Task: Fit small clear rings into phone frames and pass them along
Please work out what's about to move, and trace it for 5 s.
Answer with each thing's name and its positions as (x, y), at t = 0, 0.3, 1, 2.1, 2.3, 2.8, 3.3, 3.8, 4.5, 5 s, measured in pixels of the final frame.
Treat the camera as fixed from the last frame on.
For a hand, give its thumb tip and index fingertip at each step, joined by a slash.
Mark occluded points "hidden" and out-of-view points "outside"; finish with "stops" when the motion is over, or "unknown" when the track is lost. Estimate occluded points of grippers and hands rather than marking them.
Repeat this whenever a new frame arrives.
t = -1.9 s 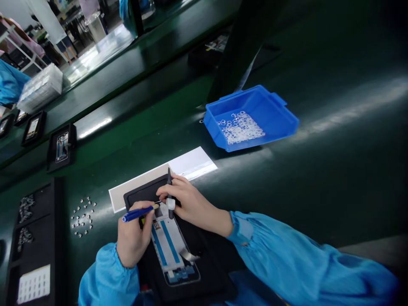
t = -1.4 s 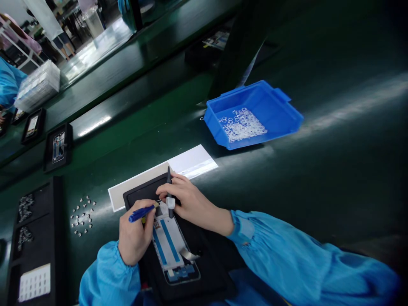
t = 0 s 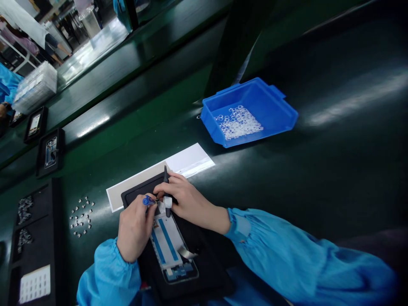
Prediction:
blue pen-shaped tool with pale tip: (149, 201) (136, 203) (160, 219) (176, 188) (178, 189) (179, 190) (173, 191) (145, 194) (149, 195) (151, 195)
black tweezers with white wrap: (167, 191) (167, 191) (187, 171) (190, 157) (193, 155) (189, 160) (197, 157) (176, 190) stops
left hand: (153, 203)/(156, 201) (148, 205)/(149, 203) (145, 213)/(154, 204) (170, 186)/(172, 171) (171, 186)/(172, 177) (172, 186)/(173, 178) (163, 184)/(168, 173) (150, 198)/(151, 203) (151, 200)/(152, 204) (153, 201)/(152, 203)
right hand: (171, 196)/(154, 195) (168, 196)/(154, 196) (177, 167)/(165, 165) (180, 156)/(180, 160) (180, 157)/(185, 158) (177, 161)/(182, 165) (181, 155)/(189, 160) (160, 194)/(167, 200) stops

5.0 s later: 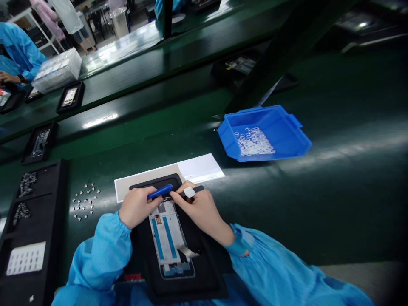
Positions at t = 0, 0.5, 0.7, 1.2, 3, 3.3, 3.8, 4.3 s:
blue pen-shaped tool with pale tip: (159, 192) (162, 192) (161, 192) (162, 192) (121, 229) (108, 146) (162, 183) (164, 184)
black tweezers with white wrap: (187, 193) (190, 196) (189, 197) (187, 199) hidden (202, 181) (185, 191) (186, 192)
black tray with phone frame: (170, 238) (170, 238) (170, 238) (170, 238) (147, 213) (132, 142) (113, 113) (113, 113)
left hand: (159, 198)/(158, 200) (160, 198)/(157, 200) (159, 198)/(157, 200) (159, 197)/(157, 200) (130, 228)/(122, 199) (115, 146)/(114, 145) (157, 187)/(160, 177) (157, 186)/(162, 178)

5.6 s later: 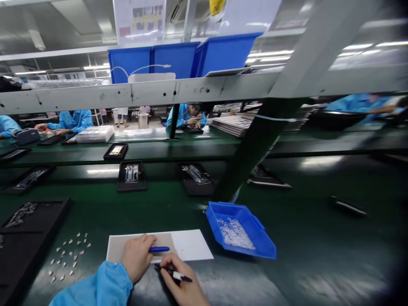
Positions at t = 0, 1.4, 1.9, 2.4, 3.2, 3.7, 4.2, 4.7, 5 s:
blue pen-shaped tool with pale tip: (157, 249) (163, 175) (154, 245) outside (76, 295) (96, 240) (111, 257) (133, 253) (132, 253)
black tweezers with white wrap: (175, 275) hidden (209, 243) (177, 255) (168, 269) (168, 268) (170, 266) (171, 279) (170, 278)
black tray with phone frame: (196, 178) (206, 177) (188, 230) outside outside outside outside stops
left hand: (149, 247)/(156, 242) (174, 183)/(165, 180) unknown

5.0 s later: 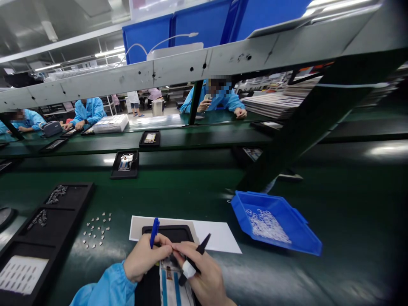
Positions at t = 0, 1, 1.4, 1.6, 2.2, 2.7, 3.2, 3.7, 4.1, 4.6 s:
blue pen-shaped tool with pale tip: (154, 234) (136, 239) (140, 227) (147, 234) (146, 233) (152, 254) (153, 256) (155, 260) (150, 242) (153, 234)
black tweezers with white wrap: (194, 259) (200, 245) (199, 243) (197, 243) (197, 245) (198, 245) (198, 244) (197, 246) (198, 245) (247, 230)
left hand: (176, 248)/(171, 250) (133, 222)/(152, 240) (157, 230)/(153, 230) (162, 237)/(160, 237) (162, 236)/(160, 236) (167, 247)/(168, 247) (168, 249)/(170, 249) (169, 250)/(172, 251) (166, 243)/(165, 244) (167, 239)/(161, 237)
right hand: (180, 253)/(173, 246) (180, 245)/(185, 234) (181, 246)/(186, 232) (180, 246)/(184, 234) (180, 244)/(184, 235) (180, 241)/(185, 234) (182, 242)/(185, 233) (182, 243)/(185, 232) (182, 245)/(186, 232) (232, 226)/(237, 216)

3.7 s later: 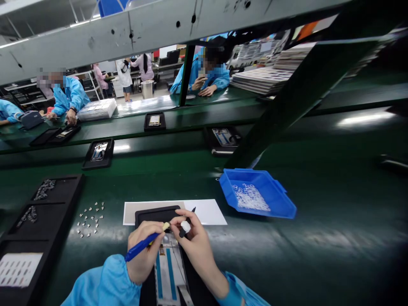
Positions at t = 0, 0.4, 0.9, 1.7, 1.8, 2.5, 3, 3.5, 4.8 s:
blue pen-shaped tool with pale tip: (147, 242) (142, 226) (145, 219) (149, 221) (152, 223) (161, 223) (167, 229) (164, 231) (175, 250)
black tweezers with white wrap: (187, 224) (187, 223) (232, 204) (187, 223) (186, 224) (186, 225) (186, 225) (185, 225) (198, 227)
left hand: (160, 231)/(163, 232) (157, 225)/(157, 226) (157, 222)/(152, 220) (159, 225)/(159, 221) (160, 226)/(162, 223) (169, 226)/(170, 224) (171, 229)/(173, 227) (170, 230)/(174, 228) (162, 237)/(167, 232)
right hand: (173, 223)/(176, 213) (173, 224)/(177, 213) (219, 202)/(224, 192) (185, 227)/(174, 220) (185, 228)/(174, 221) (184, 228)/(174, 221) (184, 228)/(174, 221) (184, 228)/(174, 222) (188, 221)/(181, 218)

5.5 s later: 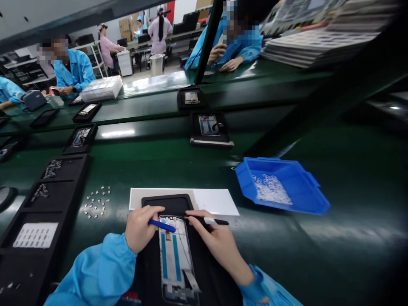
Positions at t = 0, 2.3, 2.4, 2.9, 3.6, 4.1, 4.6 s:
blue pen-shaped tool with pale tip: (160, 224) (119, 202) (121, 184) (140, 145) (186, 142) (146, 234) hidden
black tweezers with white wrap: (205, 220) (238, 207) (226, 206) (193, 204) (192, 202) (201, 201) (212, 200)
black tray with phone frame: (177, 255) (155, 191) (152, 176) (146, 135) (138, 136) stops
black tray with phone frame and taped edge: (209, 128) (209, 128) (209, 128) (209, 128) (220, 123) (244, 202) (200, 267)
left hand: (154, 211)/(165, 210) (139, 206)/(126, 183) (139, 188)/(128, 174) (149, 151)/(147, 146) (183, 146)/(179, 143) (154, 228)/(150, 226) (154, 300)/(153, 291)
right hand: (190, 215)/(187, 215) (235, 201)/(217, 188) (220, 201)/(208, 190) (195, 212)/(179, 196) (196, 214)/(179, 194) (199, 206)/(187, 191) (206, 194)/(199, 186)

